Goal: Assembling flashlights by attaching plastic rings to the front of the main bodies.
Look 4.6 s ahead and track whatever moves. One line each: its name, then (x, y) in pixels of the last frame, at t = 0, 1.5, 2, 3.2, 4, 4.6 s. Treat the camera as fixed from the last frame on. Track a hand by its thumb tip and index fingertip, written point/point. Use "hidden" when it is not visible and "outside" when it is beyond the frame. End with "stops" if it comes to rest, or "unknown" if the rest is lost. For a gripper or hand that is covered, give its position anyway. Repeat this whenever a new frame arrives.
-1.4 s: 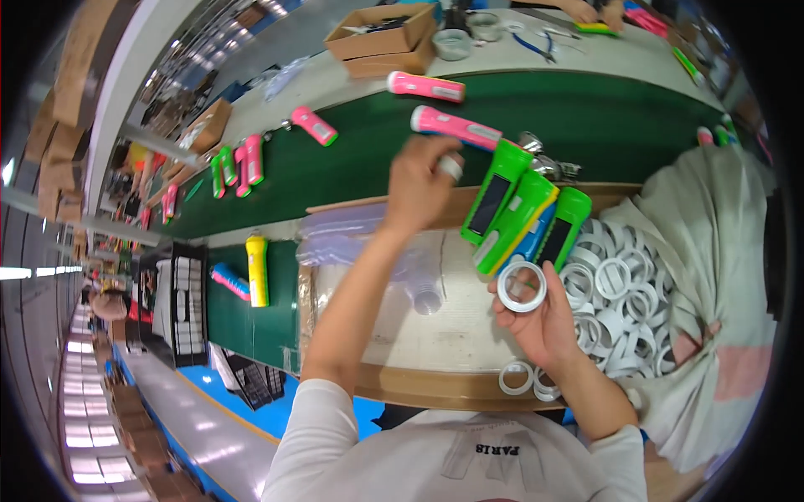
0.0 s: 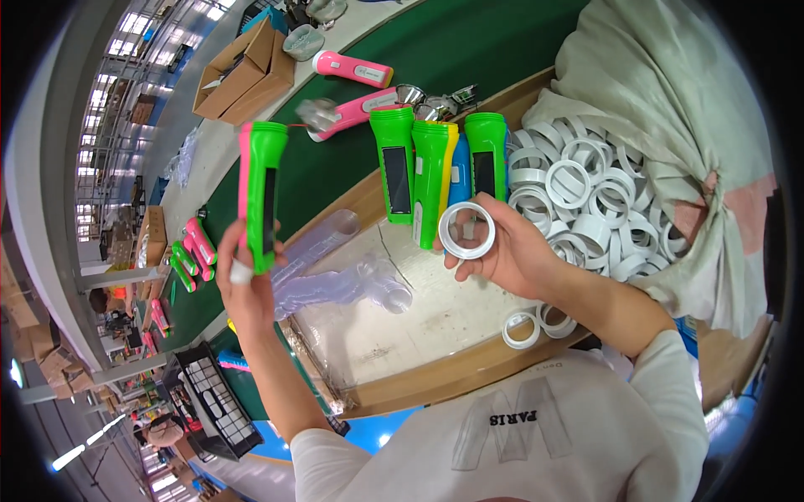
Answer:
green and pink flashlight: (260, 195) (425, 388) (442, 458) (456, 363) (435, 391) (448, 392)
white plastic ring: (466, 231) (438, 242) (473, 299) (500, 242) (450, 268) (461, 283)
left hand: (242, 248)/(245, 220) (399, 386)/(382, 344) (410, 406)/(390, 399) (487, 383)/(445, 347) (460, 381)/(420, 358) (478, 391)/(442, 341)
right hand: (484, 192)/(447, 225) (473, 276)/(431, 257) (468, 360)/(427, 363) (469, 314)/(440, 289) (434, 344)/(433, 318) (448, 355)/(452, 328)

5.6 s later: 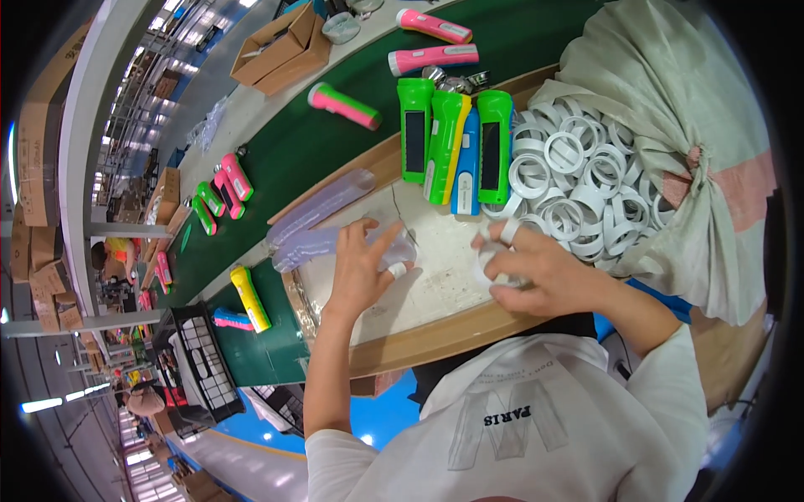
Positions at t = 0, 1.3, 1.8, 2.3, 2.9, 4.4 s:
green and pink flashlight: (415, 131) (353, 156) (419, 241) (406, 267) (449, 365) (468, 270)
white plastic ring: (500, 262) (470, 190) (479, 196) (480, 220) hidden (497, 215)
left hand: (394, 258)/(398, 226) (355, 188)/(339, 161) (389, 290)/(374, 231) (368, 312)/(365, 251) (420, 381)/(432, 325) (460, 300)/(444, 258)
right hand: (499, 294)/(498, 278) (462, 221)/(466, 152) (452, 227)/(459, 167) (477, 256)/(471, 184) (504, 416)/(481, 346) (506, 193)/(473, 191)

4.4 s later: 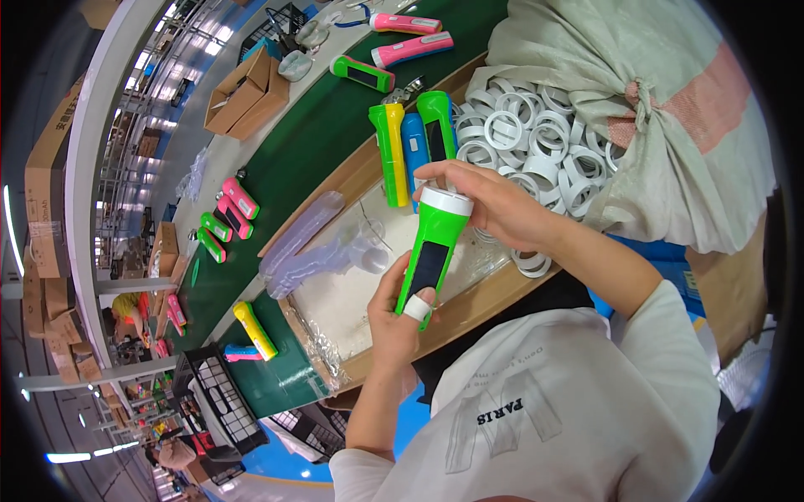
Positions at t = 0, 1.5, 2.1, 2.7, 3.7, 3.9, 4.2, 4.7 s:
green and pink flashlight: (431, 257) (451, 293) (461, 305) (478, 317) (458, 308) (466, 320) (472, 342) (455, 294)
white plastic ring: (446, 201) (442, 232) (450, 260) (469, 254) (448, 250) (450, 265) (464, 277) (454, 246)
left hand: (433, 288)/(413, 253) (449, 315)/(446, 281) (499, 342)/(467, 303) (494, 360)/(488, 313) (478, 350)/(477, 315) (483, 370)/(491, 315) (440, 392)/(503, 337) (472, 332)/(451, 292)
right hand: (447, 177)/(422, 184) (453, 223)/(428, 217) (449, 267)/(436, 247) (487, 261)/(479, 249) (439, 246)/(430, 235) (456, 264)/(447, 256) (489, 269)/(467, 268) (449, 238)/(442, 236)

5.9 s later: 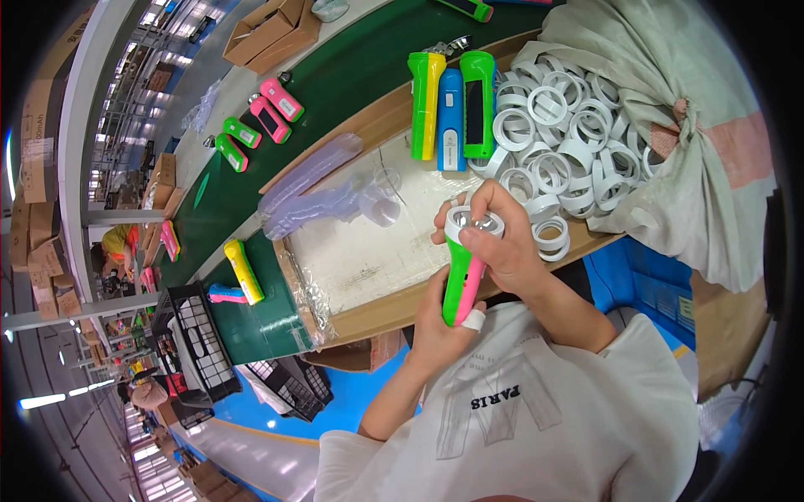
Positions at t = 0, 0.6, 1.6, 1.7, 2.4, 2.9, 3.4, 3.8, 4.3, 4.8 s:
green and pink flashlight: (465, 271) (389, 195) (403, 51) stops
white plastic ring: (474, 223) (385, 152) (356, 58) (356, 58) hidden hidden hidden hidden hidden hidden
green and yellow flashlight: (425, 105) (425, 105) (425, 105) (425, 105) (392, 118) (395, 225) (385, 239) (443, 272) (444, 258) (467, 206)
white plastic ring: hidden hidden (495, 177) (481, 170) (485, 165) (468, 181) (474, 189) (509, 250) (488, 214) (498, 170)
left hand: (482, 311)/(460, 269) (401, 227)/(395, 203) (357, 184)/(360, 176) (352, 175)/(352, 171) (386, 157)/(371, 123) (366, 291)/(358, 229) (358, 300)/(356, 239) (409, 321)/(414, 270) (420, 307)/(437, 261) (437, 259)/(459, 221)
right hand: (466, 234)/(476, 220) (475, 208)/(486, 184) (500, 203)/(502, 188) (483, 201)/(480, 170) (486, 201)/(482, 135) (475, 210)/(469, 142) (481, 222)/(471, 166) (481, 301)/(461, 224) (490, 195)/(459, 186) (483, 142)/(465, 176)

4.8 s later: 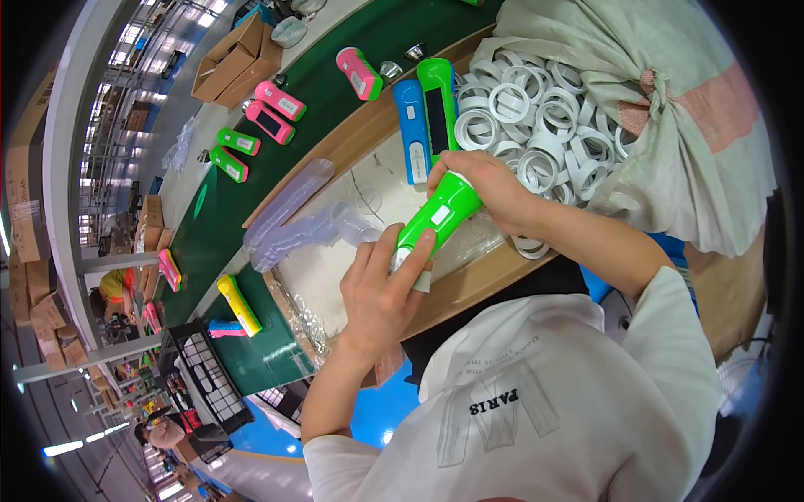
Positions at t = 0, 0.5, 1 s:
green and yellow flashlight: (435, 223) (436, 270) (437, 295)
white plastic ring: (464, 179) (452, 199) (441, 225)
left hand: (417, 277)/(430, 238) (402, 291)/(435, 256) (446, 329)/(438, 267)
right hand: (444, 154)/(432, 191) (470, 172)/(420, 176) (447, 228)/(406, 208)

